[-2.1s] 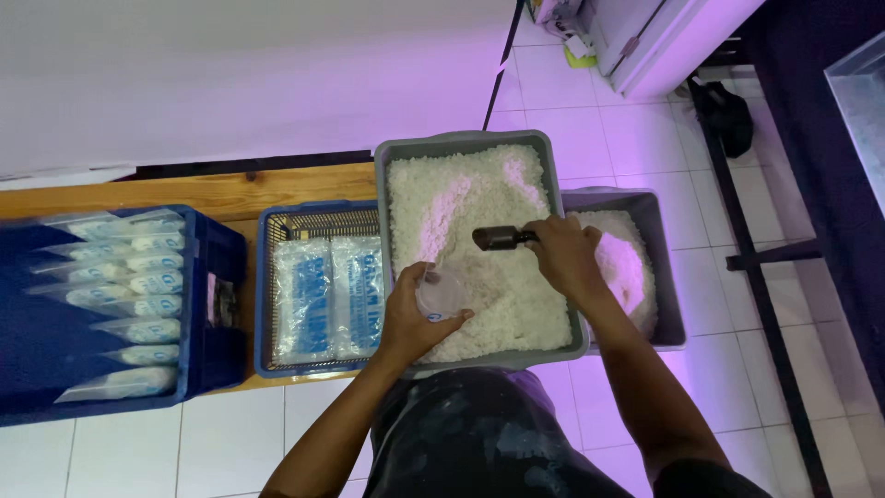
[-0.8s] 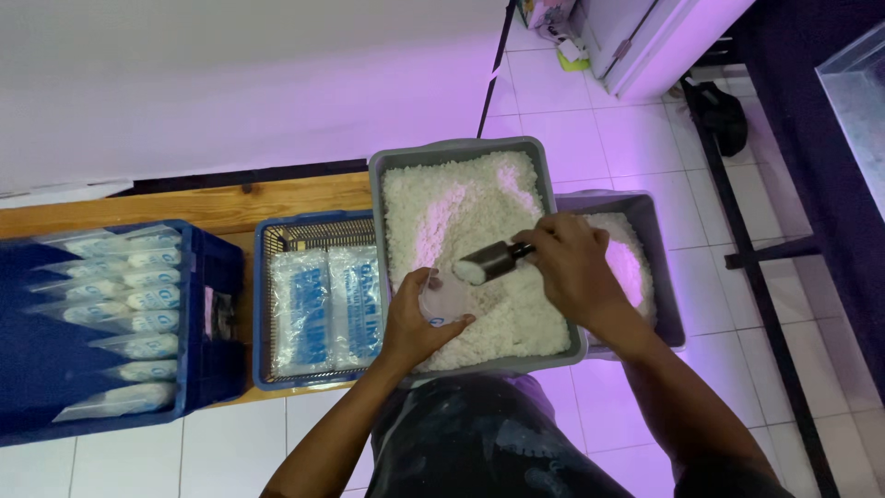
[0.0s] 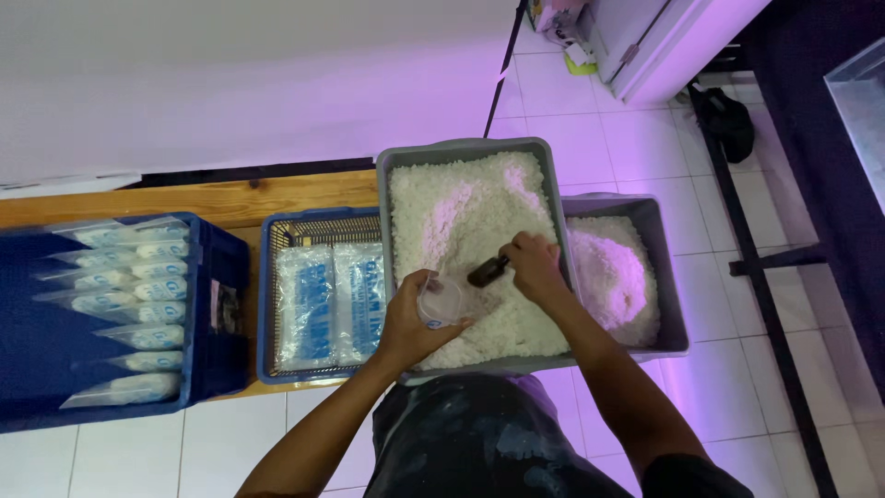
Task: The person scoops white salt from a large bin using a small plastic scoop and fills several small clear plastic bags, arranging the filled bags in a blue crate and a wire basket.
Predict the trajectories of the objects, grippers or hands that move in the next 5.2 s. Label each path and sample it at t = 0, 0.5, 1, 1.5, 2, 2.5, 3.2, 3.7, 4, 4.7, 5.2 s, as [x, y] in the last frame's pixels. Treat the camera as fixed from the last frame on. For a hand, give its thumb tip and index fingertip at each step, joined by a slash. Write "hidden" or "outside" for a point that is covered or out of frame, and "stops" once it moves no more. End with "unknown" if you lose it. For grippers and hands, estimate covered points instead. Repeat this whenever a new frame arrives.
small dark scoop: [494, 267] [492, 292] [495, 264] [496, 262] [493, 309] [514, 276] [482, 278] [478, 271] [486, 296] [466, 288] [516, 257]
right hand: [516, 263]/[504, 254] [505, 289]/[496, 284] [527, 258]/[518, 245] [537, 261]/[522, 250] [515, 316]/[505, 300] [540, 275]/[529, 265] [527, 267]/[502, 262] [502, 270]/[492, 263] [496, 292]/[494, 286] [502, 281]/[476, 277] [550, 259]/[542, 245]

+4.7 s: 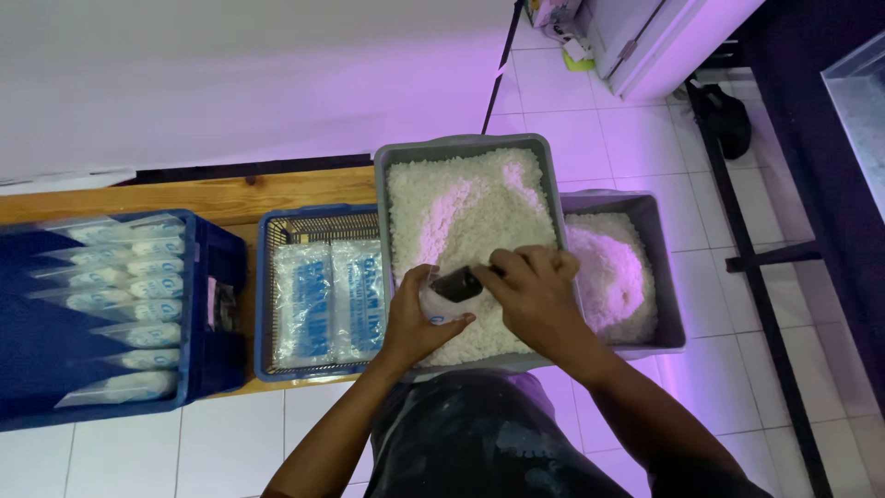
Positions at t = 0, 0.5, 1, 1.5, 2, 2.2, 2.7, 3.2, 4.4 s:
small dark scoop: [465, 282] [515, 252] [518, 301] [510, 291] [468, 284] [471, 287] [498, 282] [499, 293] [496, 250]
right hand: [501, 275]/[475, 271] [548, 253]/[540, 239] [538, 303]/[528, 292] [534, 290]/[526, 280] [504, 284]/[482, 272] [518, 284]/[492, 277] [522, 282]/[510, 268] [518, 294]/[510, 283] [519, 252]/[511, 240]

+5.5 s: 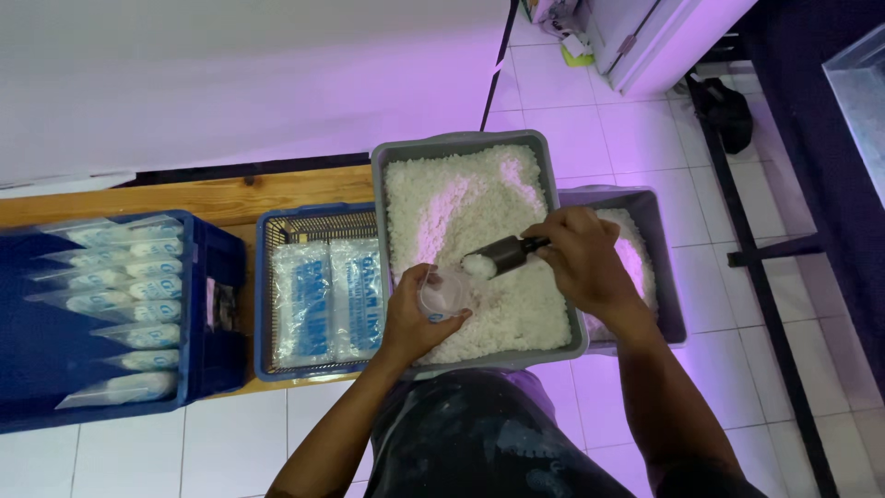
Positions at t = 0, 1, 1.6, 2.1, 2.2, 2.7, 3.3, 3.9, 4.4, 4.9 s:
small dark scoop: [506, 255] [514, 313] [500, 284] [455, 280] [454, 285] [498, 228] [482, 294] [481, 263] [500, 241] [483, 301]
right hand: [541, 248]/[528, 235] [535, 314]/[524, 303] [527, 283]/[518, 272] [495, 280]/[474, 274] [497, 287]/[479, 282] [520, 235]/[514, 222] [496, 290]/[493, 285] [517, 257]/[507, 250] [542, 237]/[528, 229] [505, 298]/[494, 290]

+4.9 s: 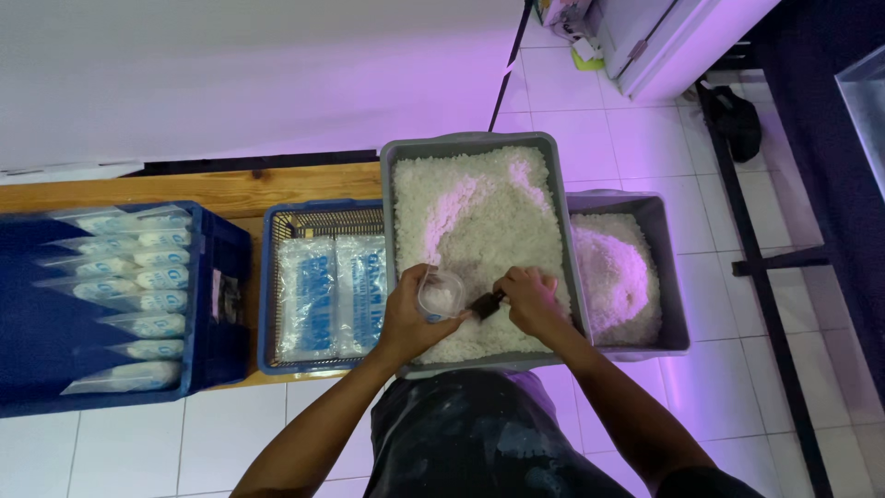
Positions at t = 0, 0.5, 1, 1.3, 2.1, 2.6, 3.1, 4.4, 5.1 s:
small dark scoop: [488, 303] [508, 294] [479, 279] [473, 285] [580, 335] stops
clear plastic salt bag with blue print: [441, 296] [444, 295] [445, 298] [443, 300] [443, 305] [474, 269] [470, 274] [471, 299] [472, 299]
left hand: [464, 313]/[431, 266] [465, 316]/[433, 269] [468, 319]/[436, 269] [465, 314]/[434, 268] [466, 325]/[445, 272] [500, 275]/[457, 215] [491, 287]/[480, 263] [487, 314]/[483, 287] [478, 326]/[471, 301]
right hand: [510, 300]/[498, 292] [532, 291]/[522, 284] [508, 270]/[498, 260] [514, 275]/[497, 267] [473, 343]/[481, 278] [460, 321]/[478, 278] [465, 343]/[464, 295] [466, 337]/[459, 312] [497, 254]/[486, 235]

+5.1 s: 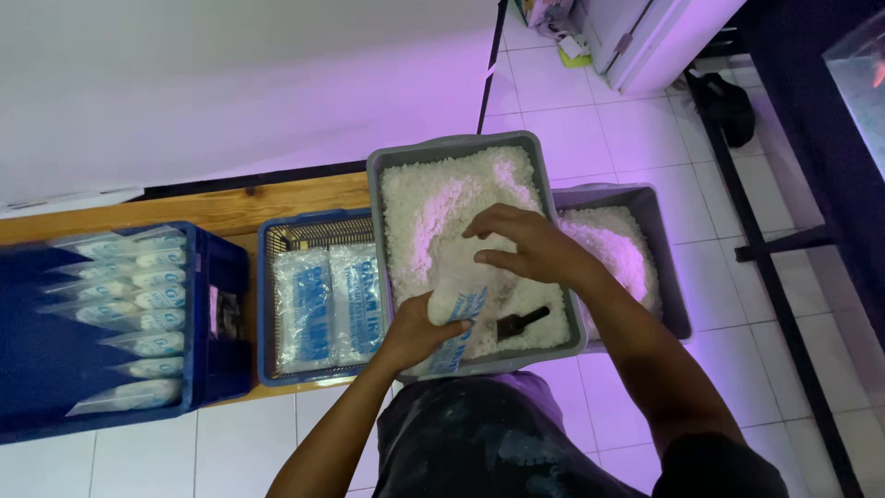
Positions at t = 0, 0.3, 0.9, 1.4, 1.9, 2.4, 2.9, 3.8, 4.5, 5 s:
clear plastic salt bag with blue print: [460, 300] [457, 308] [440, 304] [454, 281] [458, 292] [452, 300] [455, 309] [456, 312] stops
left hand: [468, 326]/[461, 302] [468, 326]/[455, 300] [456, 303]/[444, 287] [472, 320]/[461, 270] [473, 313]/[472, 288] [470, 325]/[460, 290] [474, 319]/[461, 293] [468, 303]/[460, 288] [460, 284]/[459, 283] [461, 286]/[462, 284]
right hand: [477, 253]/[466, 235] [457, 263]/[455, 260] [459, 319]/[440, 286] [459, 338]/[448, 313] [459, 328]/[457, 322] [454, 355]/[449, 335] [455, 339]/[446, 324] [454, 336]/[443, 324] [451, 324]/[447, 333] [451, 324]/[451, 332]

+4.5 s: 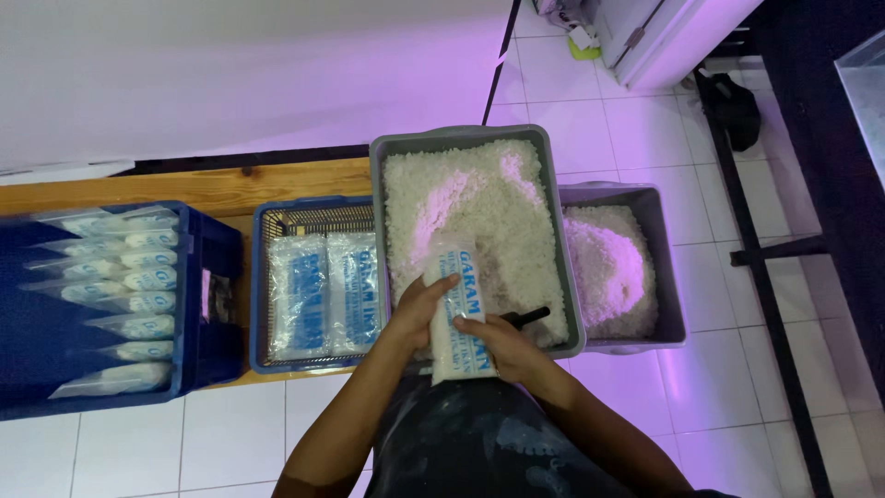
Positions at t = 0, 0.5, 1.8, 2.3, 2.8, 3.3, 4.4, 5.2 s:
clear plastic salt bag with blue print: [458, 308] [459, 308] [453, 312] [455, 317] [451, 316] [426, 316] [382, 319] [244, 356]
left hand: [462, 278]/[460, 275] [462, 279]/[463, 277] [462, 317]/[459, 289] [470, 323]/[469, 296] [463, 320]/[465, 296] [440, 317]/[443, 296] [397, 315]/[403, 294] [254, 352]/[271, 325]
right hand: [451, 318]/[446, 325] [451, 317]/[449, 324] [471, 312]/[469, 290] [457, 269]/[459, 261] [466, 266]/[471, 255] [446, 258]/[447, 251] [358, 262]/[364, 253] [221, 285]/[233, 277]

